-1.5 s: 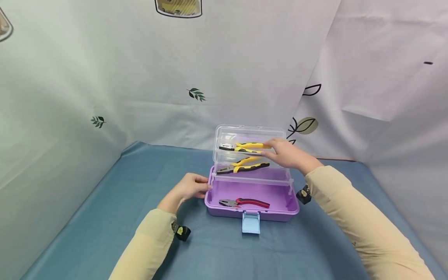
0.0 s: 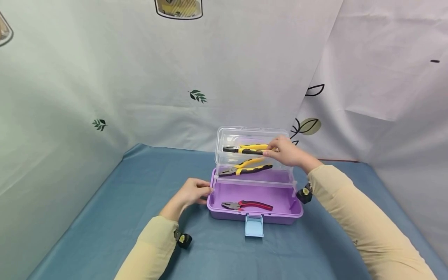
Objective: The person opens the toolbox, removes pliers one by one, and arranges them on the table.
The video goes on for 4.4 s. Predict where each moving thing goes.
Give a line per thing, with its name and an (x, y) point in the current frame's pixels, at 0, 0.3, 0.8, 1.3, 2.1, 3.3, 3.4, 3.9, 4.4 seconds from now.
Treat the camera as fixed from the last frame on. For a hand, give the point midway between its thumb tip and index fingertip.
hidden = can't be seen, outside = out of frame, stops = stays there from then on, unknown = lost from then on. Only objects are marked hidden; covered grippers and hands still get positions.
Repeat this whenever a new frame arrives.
yellow and black pliers: (249, 149) (249, 148) (249, 149) (250, 148) (260, 149) (266, 153) (266, 154) (272, 157) (274, 159)
right hand: (263, 155) (264, 154) (264, 154) (261, 149) (271, 154) (276, 159) (276, 160) (282, 166) (285, 169)

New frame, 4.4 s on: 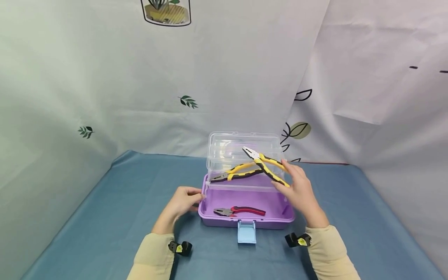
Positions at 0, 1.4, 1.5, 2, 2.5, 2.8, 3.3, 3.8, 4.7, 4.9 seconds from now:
yellow and black pliers: (265, 163) (277, 162) (278, 160) (287, 160) (287, 161) (287, 161) (292, 161) (299, 161) (308, 168) (309, 170)
right hand: (276, 173) (286, 174) (288, 174) (295, 173) (295, 173) (294, 173) (298, 173) (306, 175) (314, 183) (315, 184)

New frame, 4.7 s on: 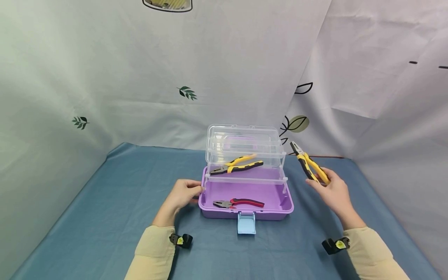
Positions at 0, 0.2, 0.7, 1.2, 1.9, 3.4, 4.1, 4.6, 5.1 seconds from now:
yellow and black pliers: (307, 162) (308, 163) (309, 167) (309, 169) (310, 172) (311, 179) (309, 182) stops
right hand: (313, 176) (313, 177) (315, 179) (315, 181) (316, 185) (317, 191) stops

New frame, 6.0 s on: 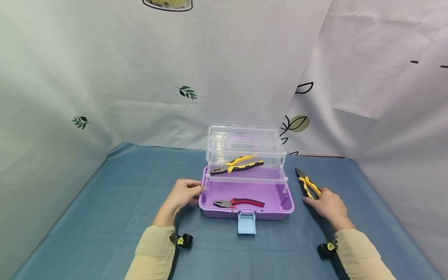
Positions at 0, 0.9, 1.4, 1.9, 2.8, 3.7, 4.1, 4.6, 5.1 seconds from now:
right hand: (313, 197) (312, 200) (312, 199) (312, 198) (311, 187) (293, 180) (289, 175) (278, 174) (270, 171)

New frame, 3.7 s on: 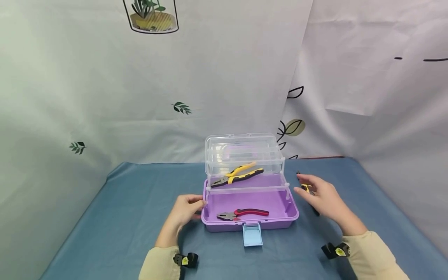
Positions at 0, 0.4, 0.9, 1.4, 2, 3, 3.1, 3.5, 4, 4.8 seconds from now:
right hand: (296, 183) (291, 179) (279, 178) (271, 176) (262, 177) (250, 178) (249, 179) (247, 178) (247, 179) (251, 179)

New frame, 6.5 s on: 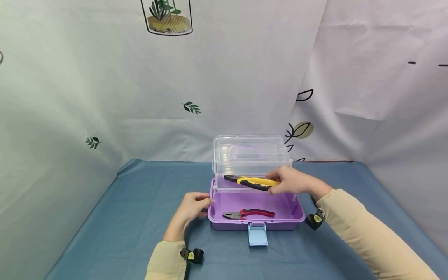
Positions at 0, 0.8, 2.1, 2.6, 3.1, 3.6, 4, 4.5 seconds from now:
yellow and black pliers: (251, 182) (250, 181) (255, 181) (256, 181) (257, 182) (260, 180) (264, 179) (273, 174)
right hand: (265, 186) (260, 188) (264, 186) (266, 188) (266, 188) (271, 187) (274, 187) (284, 182)

